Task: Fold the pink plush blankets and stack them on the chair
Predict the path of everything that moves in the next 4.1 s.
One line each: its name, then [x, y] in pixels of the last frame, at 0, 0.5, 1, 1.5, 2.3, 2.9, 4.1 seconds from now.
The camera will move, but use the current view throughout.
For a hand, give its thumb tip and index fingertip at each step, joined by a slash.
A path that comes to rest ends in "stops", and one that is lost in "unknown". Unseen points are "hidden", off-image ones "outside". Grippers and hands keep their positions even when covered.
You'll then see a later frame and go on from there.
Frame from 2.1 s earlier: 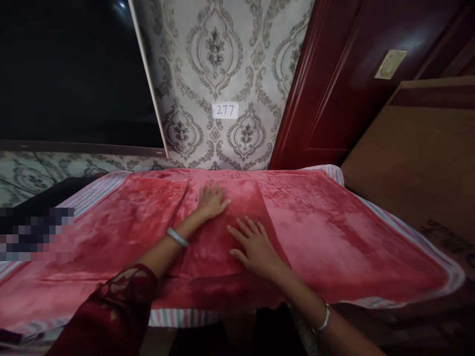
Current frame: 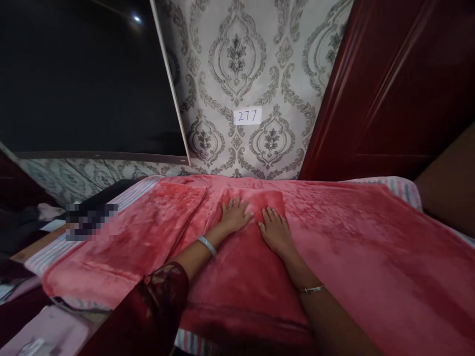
left hand: [253, 212]/[248, 200] [241, 200]/[235, 192] [241, 199]/[234, 191] [230, 197]/[233, 191] [246, 239]/[248, 221] [208, 254]/[206, 233] [198, 256]/[204, 238]
right hand: [261, 222]/[264, 210] [261, 222]/[264, 211] [259, 204]/[267, 196] [261, 203]/[267, 195] [260, 242]/[262, 223] [261, 242]/[263, 223] [250, 280]/[252, 250]

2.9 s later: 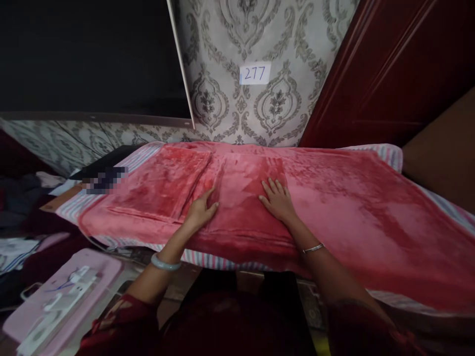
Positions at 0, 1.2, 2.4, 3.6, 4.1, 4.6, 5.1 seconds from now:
left hand: [216, 204]/[213, 189] [207, 206]/[211, 193] [208, 210]/[209, 194] [231, 214]/[227, 197] [230, 216]/[227, 197] [246, 165]/[241, 156] [244, 170]/[239, 162]
right hand: [260, 196]/[262, 182] [251, 222]/[253, 202] [276, 217]/[278, 205] [243, 219]/[243, 202] [253, 180]/[257, 168] [251, 185]/[254, 174] [252, 186]/[255, 175]

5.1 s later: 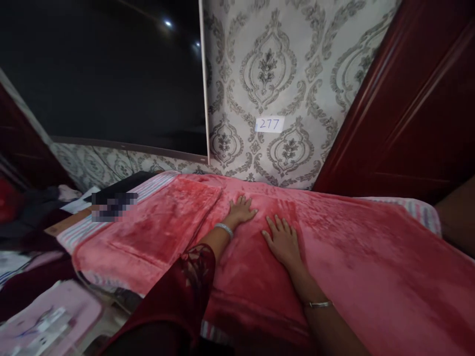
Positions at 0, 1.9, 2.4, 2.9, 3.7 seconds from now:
folded pink plush blanket: [219, 237] [210, 234] [244, 241] [245, 241] [250, 243]

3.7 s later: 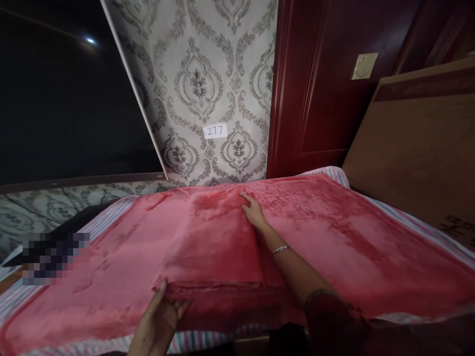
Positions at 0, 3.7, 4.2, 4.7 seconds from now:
folded pink plush blanket: [219, 242] [226, 243] [226, 244] [229, 241]
left hand: [173, 282]/[170, 279] [182, 234]/[177, 238] [180, 226]/[176, 228] [181, 231]/[176, 237]
right hand: [242, 206]/[238, 192] [280, 233]/[282, 230] [286, 243]/[288, 246] [284, 231]/[289, 231]

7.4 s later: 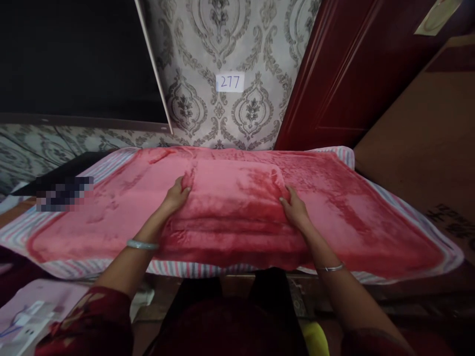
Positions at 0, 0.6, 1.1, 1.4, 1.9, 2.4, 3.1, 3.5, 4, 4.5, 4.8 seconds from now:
folded pink plush blanket: [234, 196] [234, 195] [234, 197] [235, 199] [233, 199] [232, 198] [231, 207] [232, 204] [234, 207] [237, 200] [236, 200]
right hand: [280, 198]/[285, 187] [286, 202]/[289, 193] [288, 209]/[293, 204] [285, 206]/[289, 203] [287, 214]/[288, 213] [262, 161]/[265, 150] [245, 175]/[247, 169] [257, 173]/[258, 170] [261, 174]/[261, 171] [267, 175]/[269, 170] [249, 203]/[249, 189]

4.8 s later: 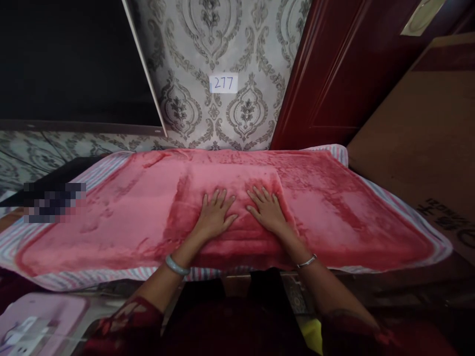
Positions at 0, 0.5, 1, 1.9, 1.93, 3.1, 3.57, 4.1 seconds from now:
left hand: [236, 214]/[235, 196] [235, 217]/[235, 201] [242, 236]/[244, 216] [231, 235]/[232, 213] [227, 234]/[228, 212] [214, 239]/[213, 216] [198, 227]/[198, 211] [195, 222]/[195, 209]
right hand: [247, 205]/[247, 191] [252, 207]/[248, 195] [228, 198]/[222, 188] [222, 179]/[219, 171] [219, 183]/[216, 174] [196, 181]/[194, 170] [182, 194]/[177, 184] [180, 175]/[181, 166]

